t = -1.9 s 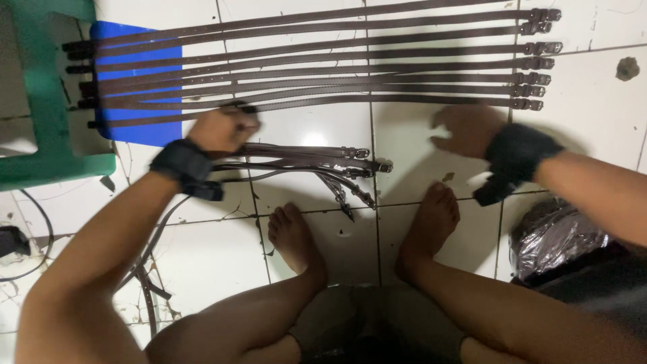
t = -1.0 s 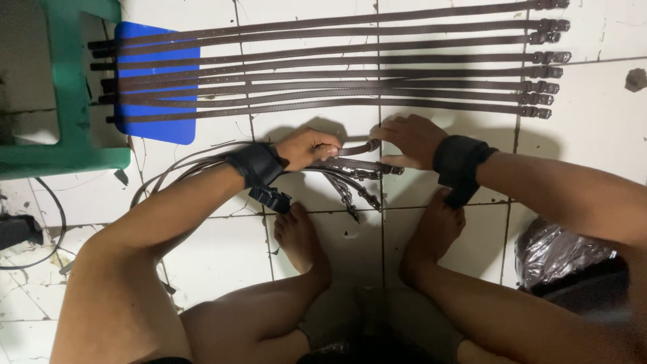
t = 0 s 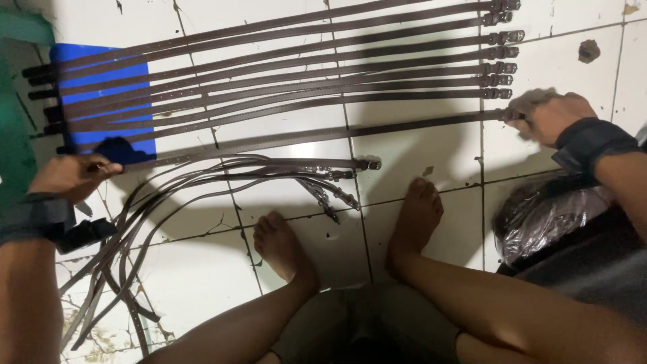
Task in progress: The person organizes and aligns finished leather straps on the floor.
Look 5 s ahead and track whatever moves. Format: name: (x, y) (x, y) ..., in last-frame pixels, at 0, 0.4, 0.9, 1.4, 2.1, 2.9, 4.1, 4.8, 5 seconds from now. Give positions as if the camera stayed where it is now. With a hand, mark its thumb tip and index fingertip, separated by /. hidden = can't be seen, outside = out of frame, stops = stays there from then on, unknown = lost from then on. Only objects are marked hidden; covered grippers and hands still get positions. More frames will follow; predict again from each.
brown leather strap with buckle: (283, 138) (291, 124) (297, 122) (293, 116) (276, 115) stops
brown leather strap with buckle: (207, 165) (207, 165) (207, 165) (207, 165) (181, 174) (265, 160) (339, 134) (285, 149) (284, 145)
left hand: (124, 169)/(110, 168) (118, 152)/(114, 149) (114, 150)/(109, 144) (116, 137)/(111, 129) (281, 165)/(278, 152) (234, 166)/(227, 164) (142, 156)/(134, 155) (109, 174)/(105, 172) (108, 170)/(104, 171)
right hand: (514, 127)/(515, 106) (499, 122)/(524, 122) (512, 115)/(518, 109) unknown

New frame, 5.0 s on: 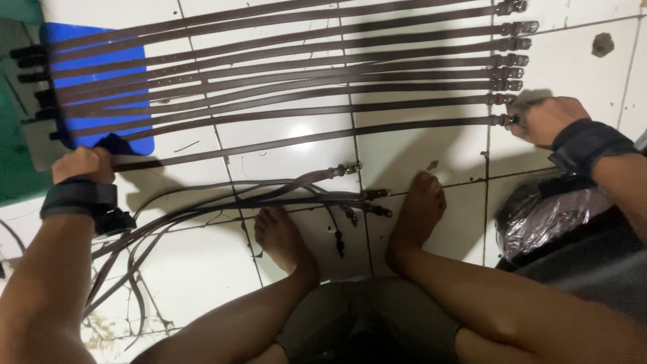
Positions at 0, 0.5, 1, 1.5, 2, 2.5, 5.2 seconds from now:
brown leather strap with buckle: (288, 142) (284, 138) (280, 130) stops
brown leather strap with buckle: (197, 210) (197, 210) (179, 204) (317, 157) (268, 156) (286, 155) (296, 121)
left hand: (107, 163)/(103, 164) (195, 163)/(188, 160) (309, 182)/(305, 160) (330, 165)/(326, 153) (261, 158)/(260, 156) (195, 171)/(185, 172) (131, 155)/(97, 135)
right hand: (512, 130)/(530, 123) (501, 130)/(503, 115) (370, 161)/(373, 143) (351, 165)/(349, 146) (446, 140)/(446, 129) (484, 144)/(495, 132) unknown

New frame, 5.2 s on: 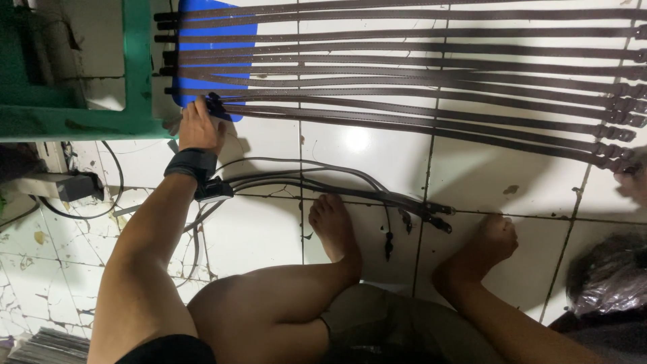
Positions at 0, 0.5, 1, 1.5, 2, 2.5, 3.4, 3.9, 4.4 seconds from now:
brown leather strap with buckle: (384, 126) (383, 123) (375, 126) (422, 118) stops
left hand: (224, 125)/(203, 102) (221, 124)/(208, 93) (221, 119)/(205, 96) (450, 125)/(493, 119) (528, 130)/(585, 127) (510, 132)/(567, 133) (440, 22)/(433, 8) outside (390, 4)/outside

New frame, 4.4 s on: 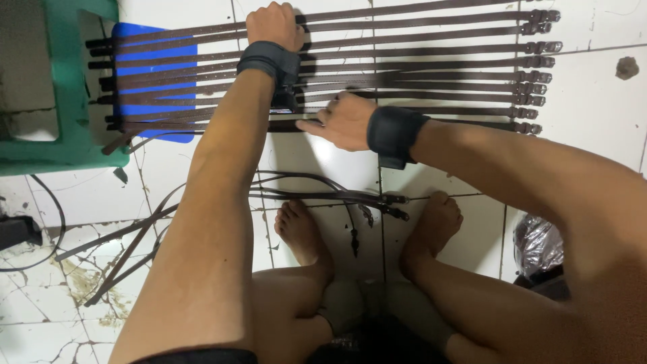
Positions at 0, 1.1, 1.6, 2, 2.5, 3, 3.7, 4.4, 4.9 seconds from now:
brown leather strap with buckle: hidden hidden hidden hidden hidden hidden (264, 186) (264, 186) (213, 183)
left hand: (299, 26)/(283, 21) (293, 30)/(278, 28) (293, 33)/(276, 30) (301, 37)/(291, 31) (361, 19)/(359, 13) (379, 17)/(375, 18) (345, 109)/(344, 103) (339, 129)/(336, 127) (316, 157)/(312, 149)
right hand: (333, 130)/(300, 118) (433, 77)/(444, 70) (472, 59)/(477, 48) (516, 65)/(526, 47) (556, 72)/(574, 60) (549, 83)/(565, 73) (505, 108)/(518, 108) (463, 126)/(470, 125) (389, 184)/(395, 172)

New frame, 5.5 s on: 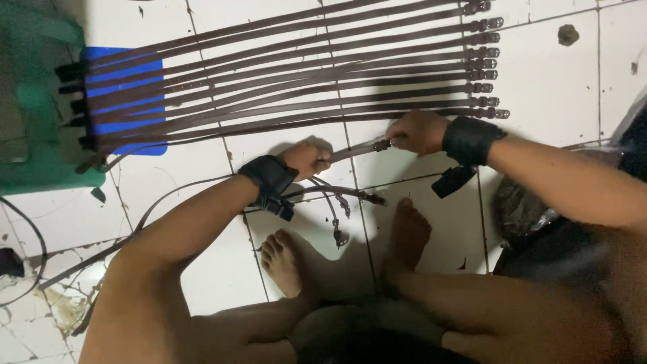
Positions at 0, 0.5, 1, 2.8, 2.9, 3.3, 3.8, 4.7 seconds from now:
brown leather strap with buckle: (339, 155) (277, 139) (291, 128) (295, 124) (289, 124) (281, 119) stops
brown leather strap with buckle: (248, 209) (248, 209) (248, 209) (248, 209) (248, 209) (232, 172) (245, 155) (286, 136)
left hand: (327, 167)/(328, 164) (209, 150)/(204, 152) (159, 147)/(159, 141) (167, 151)/(155, 135) (186, 155)/(173, 147) (271, 190)/(270, 172) (263, 172)/(263, 166) (150, 170)/(144, 163)
right hand: (395, 146)/(397, 146) (477, 136)/(467, 135) (504, 136)/(505, 130) unknown

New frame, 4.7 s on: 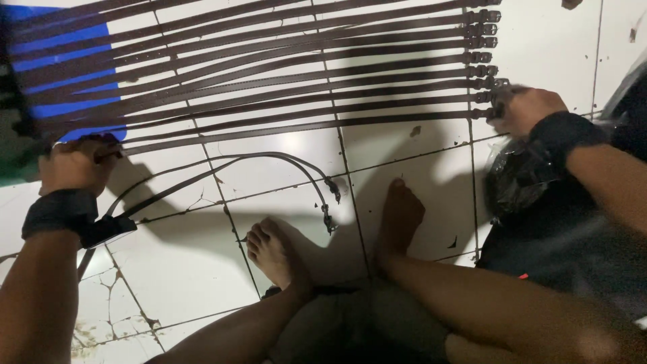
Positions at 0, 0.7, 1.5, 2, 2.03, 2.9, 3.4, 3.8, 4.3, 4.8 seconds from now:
brown leather strap with buckle: (172, 170) (172, 170) (127, 165) (137, 167) (138, 167) (220, 149) (273, 143) (272, 143) (276, 133) (276, 133)
brown leather strap with buckle: (167, 192) (167, 192) (167, 192) (167, 192) (167, 192) (167, 192) (167, 192) (167, 192) (167, 192) (139, 206)
left hand: (112, 158)/(105, 149) (178, 151)/(176, 137) (245, 136)/(244, 125) (259, 165)/(252, 156) (257, 162)/(251, 155) (197, 150)/(194, 154) (118, 168)/(120, 156) (124, 170)/(118, 160) (252, 170)/(259, 152) (312, 152)/(314, 139)
right hand: (494, 128)/(503, 112) (459, 112)/(473, 100) (340, 166)/(348, 153) (347, 162)/(349, 142) (349, 160)/(351, 142) (438, 123)/(438, 118) (498, 127)/(503, 115) (490, 126)/(493, 116) (432, 126)/(440, 118) (358, 162)/(365, 146)

